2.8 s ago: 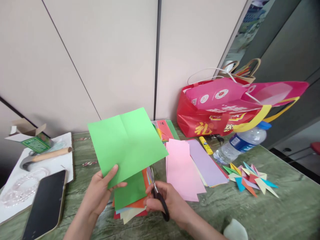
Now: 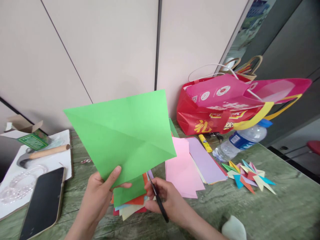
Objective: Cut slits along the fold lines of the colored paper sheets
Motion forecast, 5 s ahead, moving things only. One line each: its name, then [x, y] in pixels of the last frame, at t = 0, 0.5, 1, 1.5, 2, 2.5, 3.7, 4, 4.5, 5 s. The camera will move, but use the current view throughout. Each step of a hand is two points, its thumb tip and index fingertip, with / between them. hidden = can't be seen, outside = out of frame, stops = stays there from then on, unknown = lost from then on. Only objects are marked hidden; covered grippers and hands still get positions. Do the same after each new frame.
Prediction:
light green paper sheet: [128, 133] [140, 145] [144, 152] [131, 146] [134, 146] [139, 150] stops
black-handled scissors: [157, 196] [172, 178] [170, 178] [156, 193] [155, 195] [156, 192] stops
left hand: [124, 168]/[125, 165] [131, 168]/[132, 165] [135, 173]/[136, 167] [125, 167]/[124, 163] [127, 167]/[127, 164] [132, 168]/[134, 166] stops
right hand: [143, 212]/[147, 193] [165, 170]/[168, 170] [163, 169]/[164, 169] [146, 203]/[145, 194] [148, 202]/[143, 196] [149, 199]/[145, 194] [148, 198]/[146, 194] stops

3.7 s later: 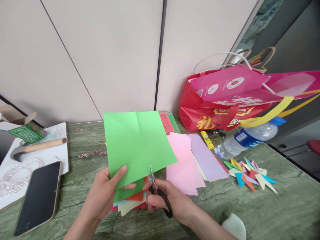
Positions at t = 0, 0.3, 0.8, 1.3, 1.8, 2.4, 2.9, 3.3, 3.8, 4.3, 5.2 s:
left hand: [132, 166]/[134, 163] [131, 167]/[134, 164] [131, 167]/[133, 163] [132, 167]/[133, 163] [132, 167]/[133, 163] [132, 166]/[132, 163] [134, 168]/[135, 165] [133, 168]/[134, 167] [133, 168]/[134, 165] [134, 170]/[136, 168] [135, 171]/[136, 171]
right hand: [148, 198]/[145, 192] [147, 196]/[146, 192] [147, 196]/[146, 192] [148, 195]/[147, 192] [148, 194]/[148, 192] [147, 195]/[148, 193] [146, 196]/[147, 188] [147, 194]/[148, 190] [147, 192]/[150, 192] [147, 195]/[149, 187] [148, 191]/[149, 190]

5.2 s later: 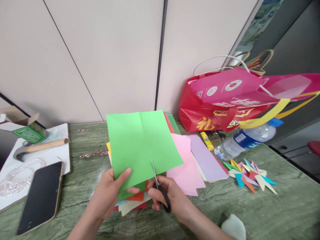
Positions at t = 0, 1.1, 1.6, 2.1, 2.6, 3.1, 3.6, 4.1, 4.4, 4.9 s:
light green paper sheet: [143, 147] [146, 148] [146, 148] [145, 148] [133, 158] [129, 159] [126, 170] [145, 158] [144, 157] [139, 152]
black-handled scissors: [158, 186] [159, 185] [159, 185] [159, 184] [157, 188] [158, 193] [179, 161] [185, 160] [187, 158] [164, 189]
left hand: [136, 170]/[137, 171] [137, 172]/[139, 172] [138, 171]/[140, 170] [138, 171]/[140, 169] [128, 165]/[130, 157] [129, 167]/[131, 161] [120, 172]/[123, 162] [126, 169]/[130, 164] [127, 169]/[131, 164] [124, 165]/[125, 159]
right hand: [149, 190]/[150, 190] [148, 191]/[150, 190] [149, 189]/[150, 190] [149, 187]/[152, 191] [146, 192]/[150, 194] [149, 192]/[146, 197] [173, 160]/[172, 157] [170, 161]/[173, 153] [174, 159]/[176, 154] [158, 200]/[151, 185]

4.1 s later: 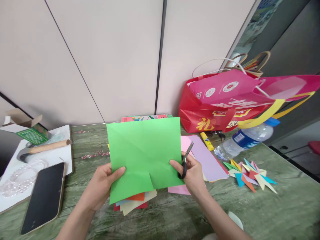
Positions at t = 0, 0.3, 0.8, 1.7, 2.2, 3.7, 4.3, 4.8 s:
light green paper sheet: [146, 158] [145, 157] [140, 152] [148, 156] [148, 156] [147, 155] [149, 157] [150, 158]
black-handled scissors: [185, 159] [187, 158] [165, 187] [164, 189] [164, 188] stops
left hand: [128, 169]/[132, 163] [129, 169]/[132, 164] [125, 164]/[127, 159] [134, 169]/[135, 165] [135, 169]/[136, 163] [133, 168]/[135, 161] [134, 170]/[136, 163] [137, 171]/[138, 164]
right hand: [171, 161]/[174, 153] [174, 158]/[177, 154] [159, 198]/[152, 184] [153, 202]/[148, 193] [152, 202]/[148, 190] [149, 195]/[152, 193] [149, 200]/[149, 188] [150, 204]/[148, 185]

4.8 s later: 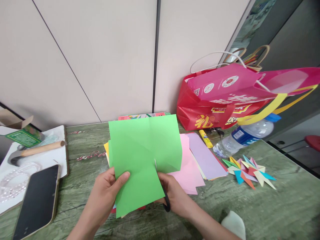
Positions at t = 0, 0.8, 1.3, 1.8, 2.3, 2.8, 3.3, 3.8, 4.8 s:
light green paper sheet: [146, 159] [145, 159] [139, 172] [139, 174] [139, 173] stops
black-handled scissors: [162, 188] [162, 186] [159, 190] [159, 198] [159, 200] [157, 200] [157, 191] stops
left hand: [133, 173]/[134, 165] [134, 173]/[134, 164] [123, 165]/[128, 160] [129, 170]/[128, 164] [126, 170]/[128, 167] [126, 172]/[126, 166] [127, 169]/[130, 171] [127, 171]/[128, 177] [127, 170]/[131, 168]
right hand: [146, 207]/[145, 187] [148, 192]/[151, 190] [150, 204]/[149, 197] [145, 203]/[148, 205] [144, 200]/[146, 203] [144, 196]/[143, 203] [143, 207]/[139, 195] [144, 209]/[138, 188] [143, 205]/[139, 192]

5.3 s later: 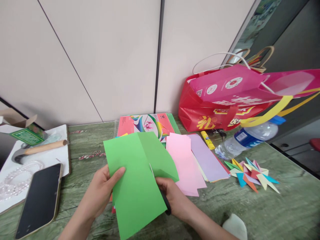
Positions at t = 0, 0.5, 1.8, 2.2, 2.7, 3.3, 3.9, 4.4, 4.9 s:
left hand: [129, 169]/[130, 163] [128, 168]/[130, 161] [130, 173]/[133, 166] [131, 173]/[133, 166] [131, 173]/[134, 168] [132, 173]/[134, 169] [135, 177]/[137, 171] stops
right hand: [146, 196]/[142, 193] [146, 196]/[142, 194] [145, 198]/[141, 183] [145, 197]/[141, 187] [147, 191]/[142, 186] [148, 188]/[144, 188] [146, 199]/[143, 182] [146, 198]/[143, 183] [146, 196]/[144, 183]

